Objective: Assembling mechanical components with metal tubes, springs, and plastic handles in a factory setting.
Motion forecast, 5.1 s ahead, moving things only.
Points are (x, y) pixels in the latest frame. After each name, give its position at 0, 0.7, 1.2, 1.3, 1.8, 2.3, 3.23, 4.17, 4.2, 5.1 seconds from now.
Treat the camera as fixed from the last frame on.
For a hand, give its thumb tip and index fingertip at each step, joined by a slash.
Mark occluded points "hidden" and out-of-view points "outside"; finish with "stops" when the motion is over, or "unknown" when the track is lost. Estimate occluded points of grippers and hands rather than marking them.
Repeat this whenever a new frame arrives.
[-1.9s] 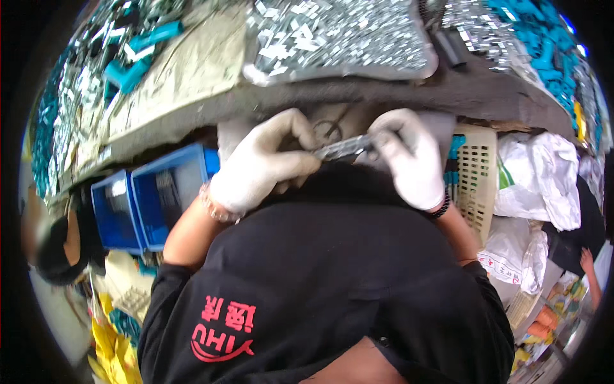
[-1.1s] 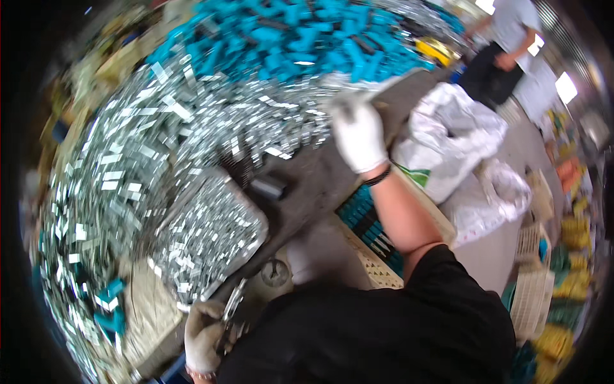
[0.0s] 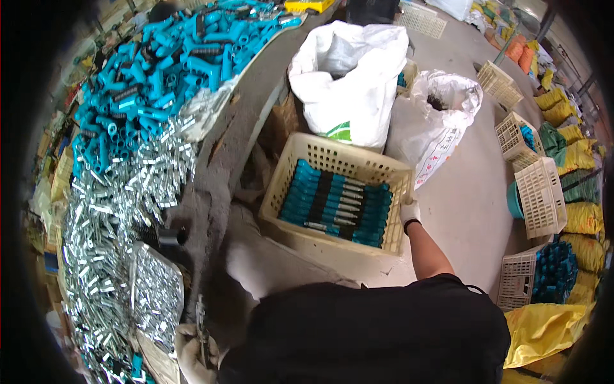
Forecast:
metal tube assembly with spring: (201, 328) (214, 341) (221, 348) (220, 356) (219, 354) (220, 333) (213, 325) (211, 329) (211, 325) (189, 294)
beige crate of assembled teal handles: (338, 200) (341, 197) (339, 201) (338, 205) (342, 231) (323, 230) stops
white sack with green print: (347, 84) (347, 84) (347, 84) (347, 84) (347, 84) (355, 97) (362, 100) (353, 120) (366, 119) (368, 119)
left hand: (194, 340)/(194, 330) (208, 349)/(209, 343) (211, 357)/(212, 349) (210, 365)/(211, 358) (212, 364)/(212, 359) (210, 342)/(212, 334) (201, 334)/(205, 326) (205, 337)/(207, 328) (203, 335)/(204, 326) (178, 308)/(177, 298)
right hand: (404, 205)/(411, 200) (347, 243)/(347, 237) (344, 237)/(345, 234) (344, 239)/(346, 237) (349, 275)/(347, 273) (327, 75)/(335, 42) (342, 141)/(344, 135) (323, 154)/(328, 146) (327, 152)/(330, 147) (311, 142)/(309, 143)

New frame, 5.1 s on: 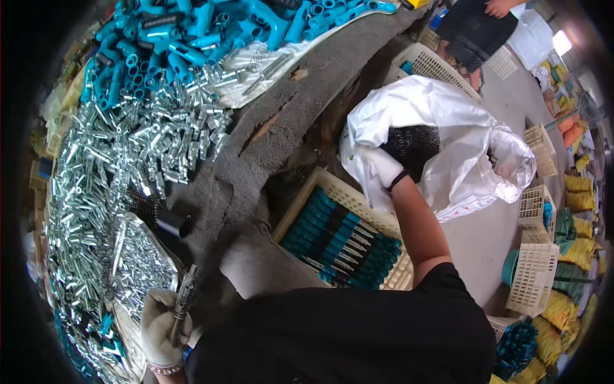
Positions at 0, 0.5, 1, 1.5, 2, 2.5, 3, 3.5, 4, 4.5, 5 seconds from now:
metal tube assembly with spring: (183, 303) (174, 318) (191, 330) (185, 331) (187, 335) (183, 345) (182, 340) (182, 344) (181, 345) (183, 349) (185, 350)
white sack with green print: (417, 149) (421, 135) (481, 216) (466, 267) (435, 350) (420, 374) (431, 374) outside (422, 369) (423, 330) (405, 362)
left hand: (169, 317)/(168, 304) (156, 319)/(157, 307) (173, 334)/(180, 325) (170, 333)/(178, 327) (169, 339)/(176, 335) (170, 349)/(173, 344) (167, 344)/(171, 342) (169, 347)/(172, 345) (166, 348)/(170, 343) (169, 351)/(175, 349) (173, 353)/(176, 349)
right hand: (354, 153)/(350, 153) (458, 129)/(453, 125) (565, 251)/(577, 231) (460, 338)/(479, 313) (357, 350)/(358, 333) outside/(330, 374) (337, 375)/(326, 368) (338, 379)/(330, 373) outside/(328, 368) (348, 366)/(337, 354) (358, 381)/(350, 366)

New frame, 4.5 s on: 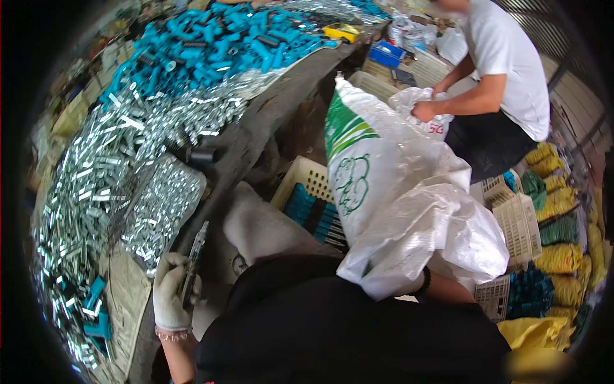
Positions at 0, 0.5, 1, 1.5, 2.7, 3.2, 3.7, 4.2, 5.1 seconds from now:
metal tube assembly with spring: (193, 262) (195, 263) (199, 259) (217, 240) (242, 179) (233, 190) (223, 185) (232, 183) (233, 188)
beige crate of assembled teal handles: (309, 206) (309, 206) (309, 206) (309, 206) (309, 206) (309, 206) (309, 206) (309, 206) (338, 201)
white sack with green print: (403, 192) (404, 188) (421, 188) (447, 203) (415, 171) (409, 167) (429, 150) (418, 136) (418, 136)
left hand: (177, 265)/(183, 263) (180, 267)/(185, 264) (185, 262)/(191, 261) (201, 237)/(207, 237) (228, 175)/(231, 180) (219, 186)/(222, 189) (208, 180)/(212, 185) (223, 172)/(219, 186) (224, 178)/(218, 192)
right hand: (361, 290)/(346, 274) (376, 278)/(362, 261) (430, 250)/(406, 257) (497, 222)/(503, 211) (433, 135)/(436, 131) (429, 116)/(434, 117) (437, 90)/(442, 90) (369, 133)/(373, 119) (366, 183)/(372, 176)

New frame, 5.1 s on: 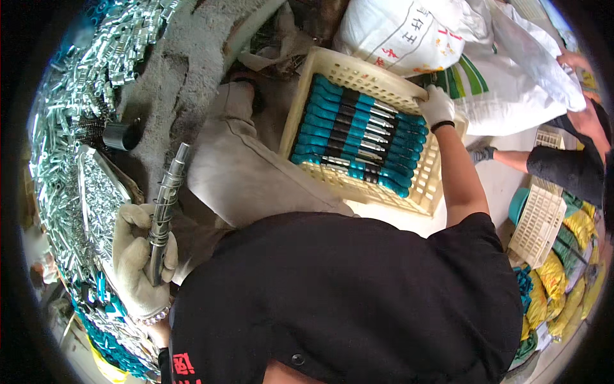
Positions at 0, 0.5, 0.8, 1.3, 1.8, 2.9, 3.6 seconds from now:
metal tube assembly with spring: (164, 213) (192, 277) (197, 313) (190, 301) (198, 232) (209, 227) (220, 201)
left hand: (136, 239)/(147, 219) (178, 283)/(185, 275) (195, 324)/(189, 318) (187, 311)/(181, 307) (192, 251)/(180, 240) (201, 245)/(190, 234) (210, 221)/(201, 210)
right hand: (418, 100)/(429, 93) (293, 197)/(284, 186) (205, 306)/(186, 284) (292, 122)/(292, 116) (368, 38)/(379, 46) (372, 49)/(381, 48) (367, 64)/(371, 68)

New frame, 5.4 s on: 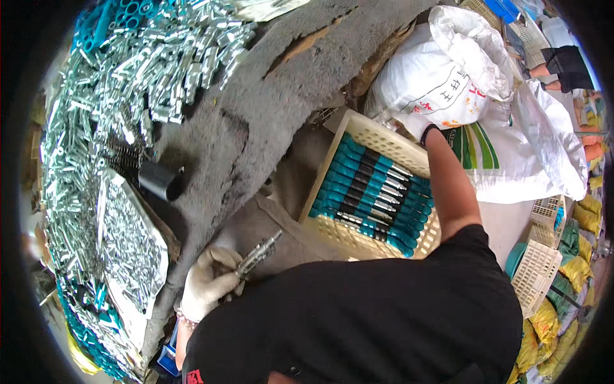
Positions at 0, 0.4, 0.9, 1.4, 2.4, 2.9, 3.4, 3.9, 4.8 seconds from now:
metal tube assembly with spring: (248, 265) (255, 269) (250, 279) (181, 355) (137, 323) (155, 339) (193, 346) (185, 337) (181, 338)
beige crate of assembled teal handles: (376, 192) (386, 195) (375, 190) (339, 212) stops
teal plastic handle: hidden hidden hidden hidden hidden (131, 189) (201, 296) (229, 311) (202, 288)
left hand: (238, 280)/(232, 268) (243, 284)/(236, 274) (240, 289)/(237, 279) (179, 360)/(177, 354) (140, 338)/(137, 331) (153, 346)/(154, 339) (186, 348)/(186, 341) (179, 341)/(180, 335) (176, 340)/(176, 335)
right hand: (393, 121)/(394, 123) (388, 133)/(399, 128) (397, 119)/(405, 108) (165, 214)/(143, 191) outside (123, 191)/(118, 162) (192, 290)/(187, 278) (188, 282)/(184, 270) (184, 286)/(182, 265)

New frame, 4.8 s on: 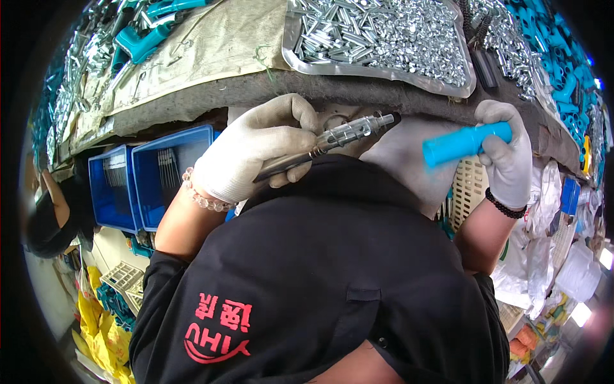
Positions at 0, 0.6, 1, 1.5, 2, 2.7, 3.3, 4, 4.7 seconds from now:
metal tube assembly with spring: (324, 144) (339, 160) (319, 169) (286, 174) (272, 181) (282, 182) (305, 129) (299, 124) (293, 119)
teal plastic handle: (465, 143) (428, 138) (386, 156) (344, 118) (320, 123) (325, 137) (351, 43) (390, 43) (320, 30)
left hand: (311, 138)/(312, 133) (327, 156)/(324, 149) (337, 138)/(340, 139) (335, 129)/(352, 135) (309, 131)/(335, 138) (322, 146)/(345, 128) (334, 47)/(338, 39) (379, 59)/(379, 38) (317, 21)/(334, 51)
right hand: (482, 131)/(481, 119) (450, 123)/(448, 124) (398, 154)/(404, 142) (377, 55)/(377, 41) (375, 46)/(374, 40) (353, 140)/(359, 131) (435, 59)/(432, 48) (395, 70)/(404, 56) (405, 57)/(409, 51)

